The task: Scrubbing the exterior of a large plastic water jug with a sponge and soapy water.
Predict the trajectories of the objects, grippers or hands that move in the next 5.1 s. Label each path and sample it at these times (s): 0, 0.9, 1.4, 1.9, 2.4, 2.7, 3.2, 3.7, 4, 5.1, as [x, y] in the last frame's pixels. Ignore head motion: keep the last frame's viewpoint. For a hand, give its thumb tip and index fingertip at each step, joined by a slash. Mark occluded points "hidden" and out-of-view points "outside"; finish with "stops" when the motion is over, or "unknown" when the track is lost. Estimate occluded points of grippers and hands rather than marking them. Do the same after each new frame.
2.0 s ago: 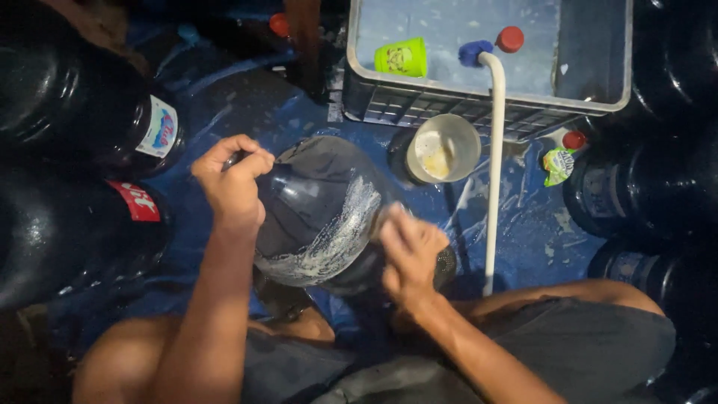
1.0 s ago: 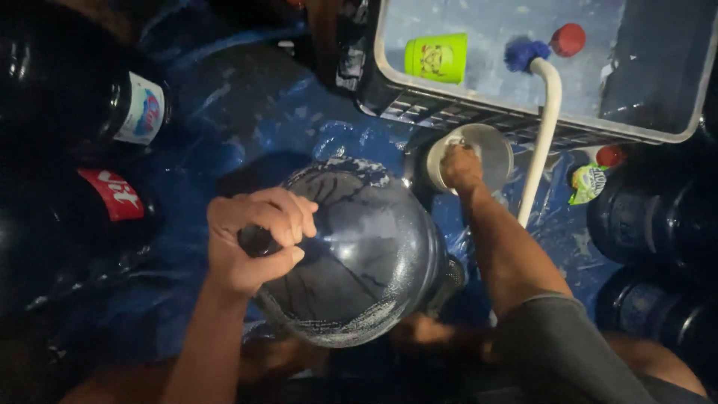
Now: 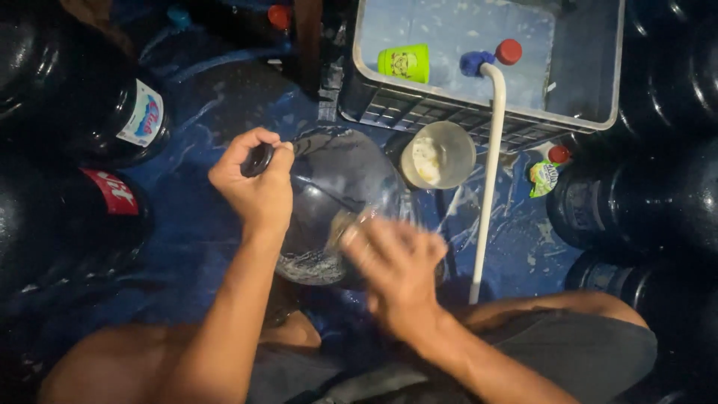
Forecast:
large clear plastic water jug: [334, 205] [336, 216] [344, 213] [335, 220] [332, 225] [331, 227] [326, 221] [325, 220] [325, 228] [330, 233]
small brownish scrubbing sponge: [346, 230] [373, 207] [340, 243] [381, 218] [368, 231] [390, 197] [360, 261] [396, 212] [399, 203] [373, 197]
left hand: [285, 150]/[278, 142] [299, 163]/[291, 154] [309, 164]/[302, 160] [307, 167]/[298, 164] [314, 175]/[305, 173] [316, 177]/[304, 175] [298, 166]/[281, 163] [297, 165]/[278, 157] [305, 177]/[283, 171] [319, 189]/[301, 183]
right hand: [357, 277]/[343, 233] [390, 236]/[372, 199] [357, 283]/[333, 247] [397, 255]/[379, 216] [390, 263]/[359, 233] [401, 228]/[388, 192] [376, 294]/[359, 264] [403, 248]/[397, 209] [405, 234]/[403, 200] [404, 233]/[370, 189]

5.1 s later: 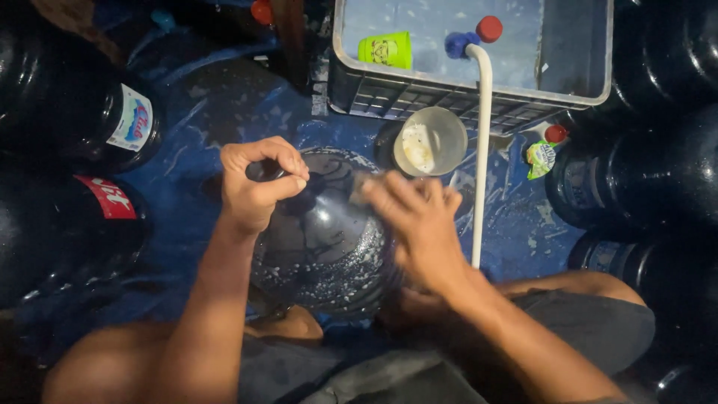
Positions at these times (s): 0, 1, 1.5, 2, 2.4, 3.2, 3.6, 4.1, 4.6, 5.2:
large clear plastic water jug: [322, 227] [324, 222] [317, 223] [312, 225] [310, 217] [330, 213] [335, 217] [338, 222] [335, 222] [332, 222]
small brownish scrubbing sponge: [365, 189] [380, 175] [379, 224] [385, 196] [375, 198] [320, 240] [323, 250] [379, 182] [334, 228] [335, 220]
left hand: [309, 183]/[290, 177] [305, 171]/[292, 167] [290, 178]/[267, 169] [281, 177]/[261, 165] [287, 169]/[263, 158] [297, 160]/[292, 153] [302, 169]/[301, 163] [309, 172]/[308, 168] [315, 177]/[307, 179] [314, 178]/[307, 178]
right hand: [398, 223]/[361, 181] [399, 207]/[381, 169] [390, 247]/[381, 222] [387, 217]/[393, 186] [385, 228]/[375, 199] [357, 278]/[324, 234] [361, 289]/[321, 250] [407, 241]/[380, 179] [376, 268]/[326, 230] [382, 257]/[326, 224]

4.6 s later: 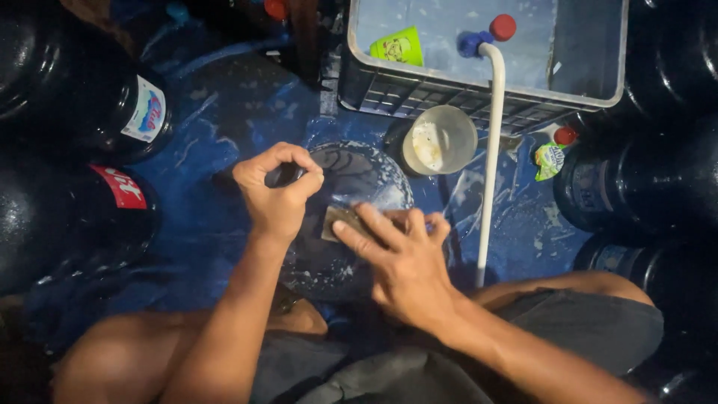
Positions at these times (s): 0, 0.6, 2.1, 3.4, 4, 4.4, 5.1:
large clear plastic water jug: [342, 217] [339, 217] [355, 233] [356, 225] [349, 235] [349, 241] [349, 254]
small brownish scrubbing sponge: [341, 223] [342, 215] [365, 185] [366, 189] [371, 182] [376, 171] [362, 196]
left hand: [322, 172]/[315, 173] [322, 173]/[315, 173] [360, 236]/[369, 234] [359, 209]/[357, 216] [373, 221]/[379, 209] [376, 250]/[378, 218] [368, 273]/[371, 241]
right hand: [382, 264]/[333, 224] [387, 253]/[333, 219] [386, 238]/[361, 187] [383, 234]/[366, 186] [398, 211]/[363, 173] [405, 200]/[374, 166] [396, 219]/[356, 193]

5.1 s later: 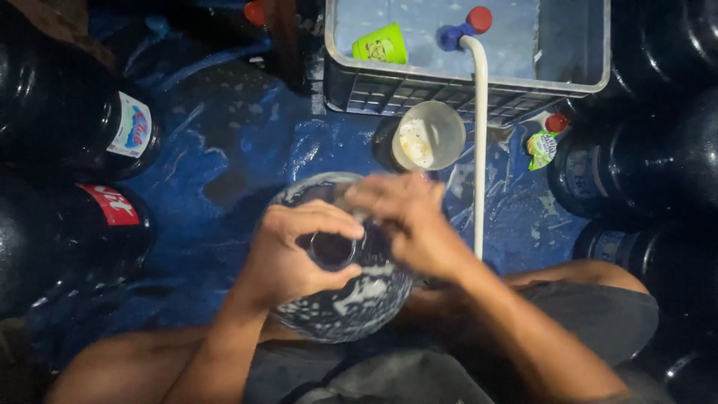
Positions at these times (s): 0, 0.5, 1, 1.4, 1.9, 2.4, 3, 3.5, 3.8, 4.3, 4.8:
large clear plastic water jug: [337, 256] [330, 262] [332, 263] [335, 260] [335, 253] [335, 221] [298, 203] [303, 242] [309, 265] [313, 273] [319, 277]
small brownish scrubbing sponge: [349, 196] [362, 189] [346, 222] [383, 199] [365, 228] [419, 144] [426, 128] [348, 214] [346, 209] [304, 241] [305, 183]
left hand: [357, 274]/[357, 241] [341, 285]/[358, 278] [356, 260]/[332, 241] [358, 257]/[335, 258] [344, 244]/[317, 241] [343, 263]/[328, 239] [307, 236]/[282, 221] [300, 257]/[290, 251] [314, 282]/[304, 278] [317, 298]/[316, 293] [333, 285]/[332, 286]
right hand: [385, 217]/[343, 194] [390, 233]/[358, 185] [384, 242]/[342, 219] [401, 236]/[382, 191] [374, 279]/[360, 228] [416, 149]/[420, 144] [420, 135]/[439, 126] [356, 255]/[343, 210] [368, 246]/[340, 207] [342, 264]/[297, 238] [342, 204]/[304, 177]

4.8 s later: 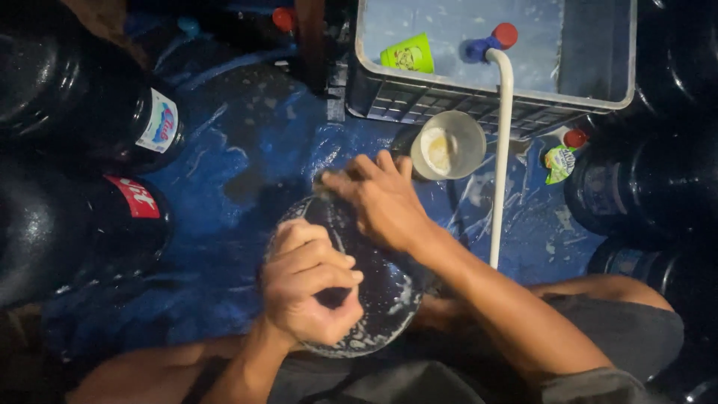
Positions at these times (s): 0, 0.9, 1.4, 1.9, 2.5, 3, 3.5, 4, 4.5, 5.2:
large clear plastic water jug: [342, 274] [354, 233] [340, 235] [325, 218] [321, 198] [322, 208] [321, 235] [324, 238] [314, 249] [332, 238]
small brownish scrubbing sponge: [326, 182] [362, 204] [385, 218] [381, 254] [319, 277] [351, 269] [386, 207] [350, 284] [383, 224] [374, 207]
left hand: [355, 282]/[355, 283] [362, 211]/[367, 205] [321, 210]/[335, 204] [272, 170]/[251, 161] [249, 144]/[233, 135] [256, 161]/[238, 153] [262, 219]/[244, 200] [264, 192]/[237, 170] [268, 203]/[237, 188] [297, 211]/[270, 198]
right hand: [361, 204]/[326, 176] [315, 293]/[299, 265] [389, 264]/[374, 227] [388, 279]/[379, 258] [335, 290]/[312, 286] [352, 274]/[364, 257] [398, 241]/[389, 204] [373, 303]/[345, 287] [392, 247]/[385, 220] [401, 235]/[366, 202]

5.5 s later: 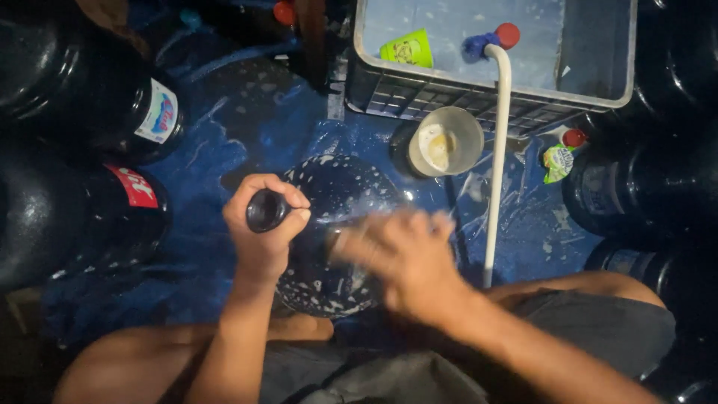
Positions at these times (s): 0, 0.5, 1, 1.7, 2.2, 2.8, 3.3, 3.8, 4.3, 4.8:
large clear plastic water jug: [337, 235] [337, 236] [324, 235] [323, 232] [328, 230] [324, 213] [313, 216] [314, 221] [315, 222] [319, 229]
small brownish scrubbing sponge: [341, 244] [368, 213] [363, 269] [359, 265] [404, 161] [448, 141] [367, 180] [383, 184] [365, 211] [375, 193]
left hand: [303, 215]/[282, 192] [305, 218]/[283, 196] [274, 216]/[256, 192] [265, 204]/[244, 191] [259, 204]/[236, 190] [232, 201]/[213, 200] [221, 193]/[205, 196] [220, 196]/[207, 203] [234, 194]/[217, 193] [252, 206]/[233, 195]
right hand: [368, 261]/[333, 239] [399, 252]/[360, 208] [384, 292]/[362, 270] [375, 287]/[354, 269] [418, 179]/[405, 156] [444, 147]/[449, 147] [367, 206]/[367, 174] [385, 202]/[390, 176] [359, 234]/[369, 202] [376, 210]/[383, 187]

